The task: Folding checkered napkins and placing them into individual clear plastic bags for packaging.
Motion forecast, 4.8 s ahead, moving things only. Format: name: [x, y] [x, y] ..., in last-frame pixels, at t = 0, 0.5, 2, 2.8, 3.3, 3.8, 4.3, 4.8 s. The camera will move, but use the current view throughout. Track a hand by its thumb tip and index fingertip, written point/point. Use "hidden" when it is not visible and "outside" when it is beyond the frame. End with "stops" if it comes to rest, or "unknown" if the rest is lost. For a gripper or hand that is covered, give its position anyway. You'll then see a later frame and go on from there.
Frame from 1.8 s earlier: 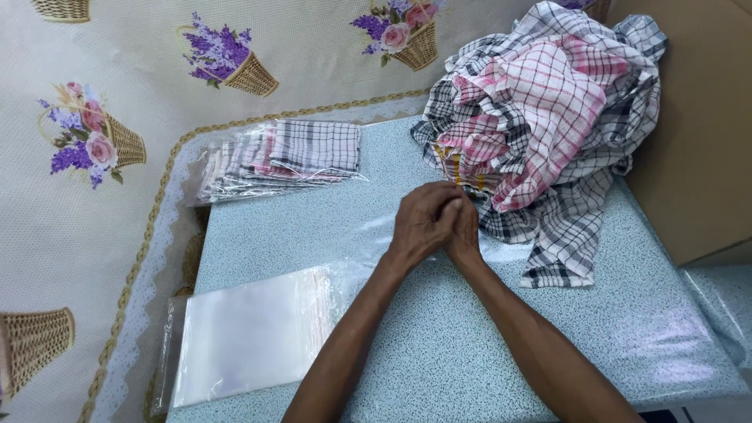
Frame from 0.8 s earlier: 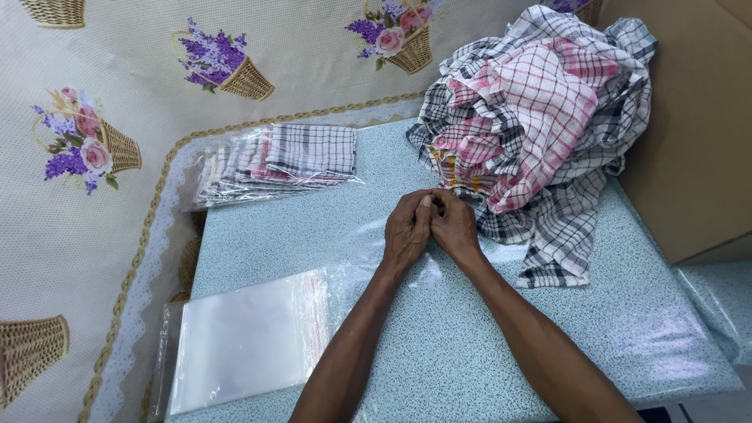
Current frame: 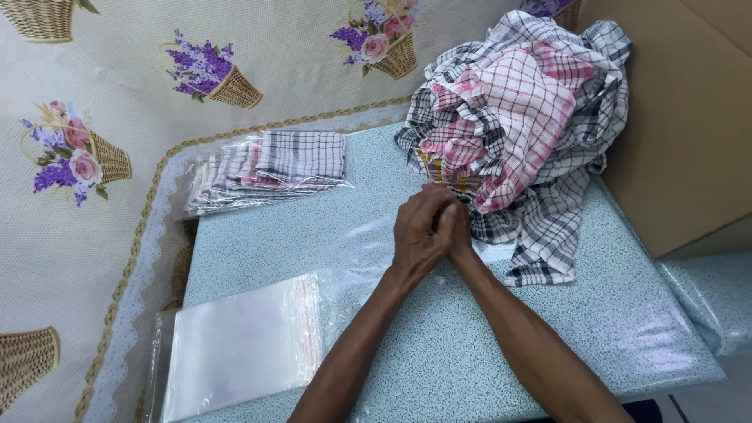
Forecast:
pink and white checkered napkin: [526, 113] [526, 113] [372, 212] [358, 256] [355, 242] [361, 220] [358, 251] [369, 253]
left hand: [454, 209]/[457, 199] [509, 207]/[490, 180] [344, 200]/[352, 195] [339, 221]/[352, 219] [284, 194]/[274, 177] [371, 242]/[368, 236] [429, 332]/[438, 330] [368, 245]/[375, 239]
right hand: [434, 204]/[428, 193] [439, 203]/[437, 189] [400, 229]/[403, 182] [398, 223]/[402, 222] [373, 245]/[371, 231] [402, 213]/[403, 198] [409, 216]/[408, 204] [394, 237]/[388, 218]

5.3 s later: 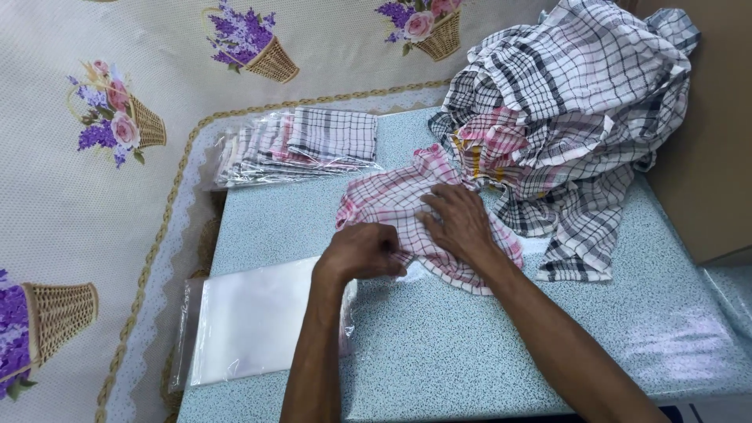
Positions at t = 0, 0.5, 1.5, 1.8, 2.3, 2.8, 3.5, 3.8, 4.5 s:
pink and white checkered napkin: [414, 223] [418, 242] [403, 230] [401, 229] [406, 227] [393, 238] [400, 257] [406, 261] [386, 231]
left hand: [398, 267]/[398, 254] [347, 240]/[353, 244] [308, 185]/[286, 170] [326, 190]/[277, 163] [312, 186]/[308, 176] [411, 244]/[414, 199] [337, 205]/[337, 196] [368, 228]/[379, 226] [303, 201]/[308, 193]
right hand: [426, 217]/[424, 201] [425, 215]/[428, 196] [363, 297]/[350, 268] [360, 296]/[349, 262] [374, 269]/[371, 240] [432, 206]/[426, 193] [393, 261]/[390, 253] [399, 250]/[397, 231] [396, 242]/[393, 214]

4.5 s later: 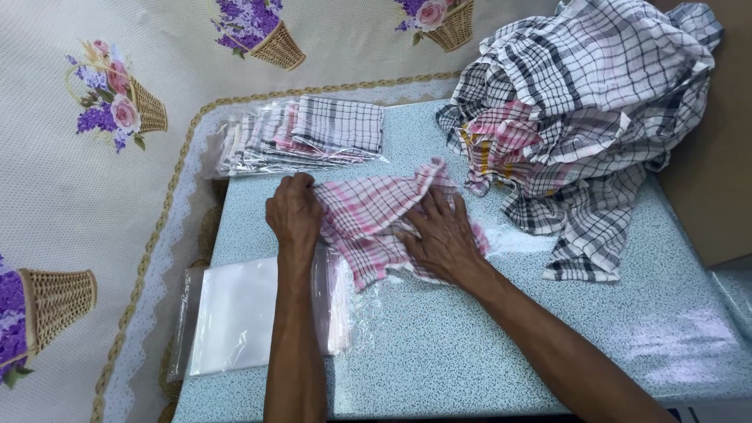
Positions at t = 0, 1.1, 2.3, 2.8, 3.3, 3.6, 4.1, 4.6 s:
pink and white checkered napkin: [390, 226] [387, 220] [377, 222] [370, 223] [358, 215] [358, 215] [348, 212] [344, 211]
left hand: [307, 192]/[312, 184] [340, 223]/[336, 207] [407, 172]/[413, 150] [418, 225]/[405, 201] [421, 233]/[422, 222] [413, 224]/[412, 217] [385, 206]/[391, 196] [391, 207]/[393, 209]
right hand: [401, 237]/[398, 209] [415, 219]/[416, 197] [450, 207]/[448, 183] [451, 204]/[442, 193] [444, 203]/[444, 200] [439, 206]/[440, 192] [430, 236]/[426, 237] [427, 227]/[428, 225]

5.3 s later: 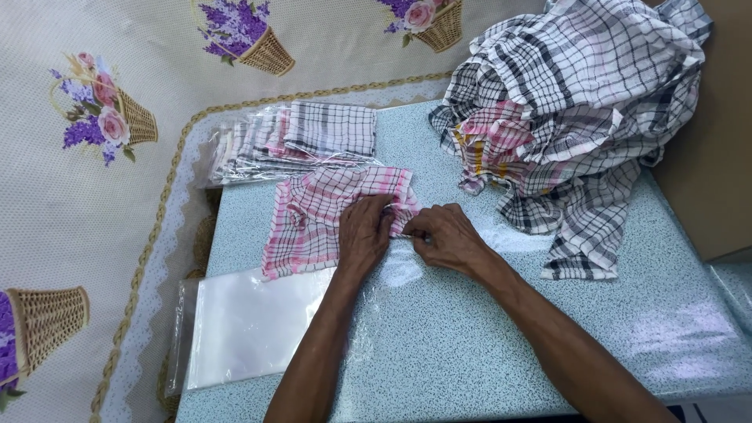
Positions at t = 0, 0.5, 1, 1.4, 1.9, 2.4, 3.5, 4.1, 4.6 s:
pink and white checkered napkin: [336, 216] [335, 218] [334, 219] [335, 220] [340, 218] [343, 225] [350, 221] stops
left hand: [392, 219]/[394, 199] [387, 209]/[389, 206] [386, 210]/[389, 206] [393, 213]/[390, 208] [407, 228]/[408, 209] [399, 262]/[402, 259] [384, 221]/[373, 221] [389, 224]/[394, 222] [394, 230]/[396, 215]
right hand: [420, 243]/[414, 240] [416, 236]/[407, 229] [421, 225]/[417, 217] [411, 225]/[408, 222] [413, 221]/[409, 218] [428, 208]/[419, 196] [442, 203]/[434, 193] [412, 218]/[404, 214] [413, 230]/[407, 219]

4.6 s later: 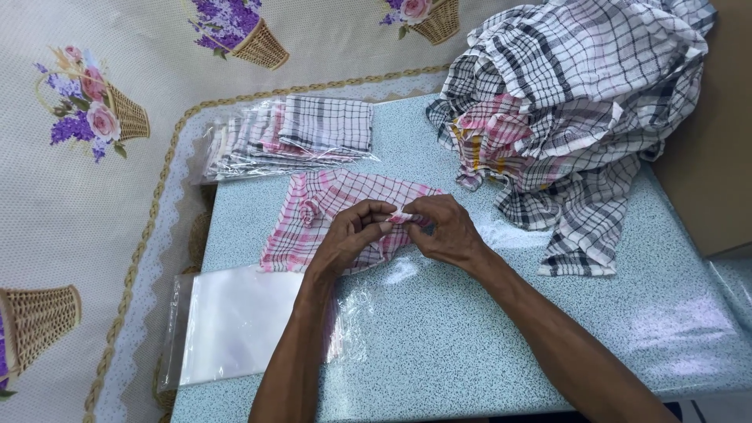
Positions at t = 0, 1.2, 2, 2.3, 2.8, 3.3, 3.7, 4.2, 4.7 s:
pink and white checkered napkin: [345, 217] [352, 217] [376, 235] [375, 234] [382, 221] [383, 220] [385, 219] [386, 222] [391, 221]
left hand: [389, 226]/[391, 211] [396, 245]/[393, 223] [343, 212]/[344, 202] [350, 224]/[353, 208] [326, 216]/[321, 201] [333, 221]/[327, 207] [348, 234]/[345, 213] [347, 257]/[354, 247] [392, 276]/[401, 268]
right hand: [409, 226]/[403, 215] [447, 201]/[438, 201] [469, 189]/[460, 197] [436, 218]/[428, 220] [411, 233]/[409, 227] [384, 236]/[382, 236] [384, 236]/[377, 226] [438, 205]/[431, 193] [435, 202]/[428, 189]

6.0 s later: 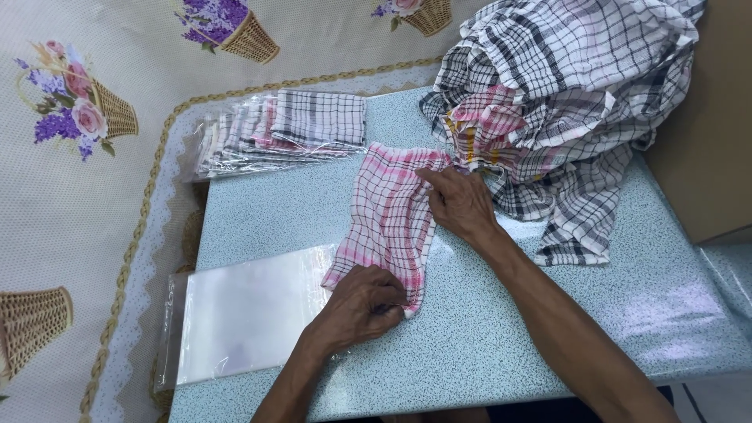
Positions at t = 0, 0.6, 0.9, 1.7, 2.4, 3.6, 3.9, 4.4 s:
pink and white checkered napkin: [389, 224] [387, 227] [389, 227] [388, 228] [386, 235] [394, 246] stops
left hand: [397, 310]/[403, 312] [393, 311]/[401, 312] [393, 312]/[403, 311] [388, 314]/[398, 310] [400, 315]/[415, 310] [377, 225]/[364, 200] [374, 204]/[374, 196] [393, 184]/[408, 172]
right hand: [436, 192]/[420, 173] [424, 200]/[415, 194] [430, 190]/[419, 193] [408, 209]/[407, 207] [413, 191]/[414, 173] [428, 191]/[420, 179] [424, 194]/[421, 188] [428, 192]/[422, 174]

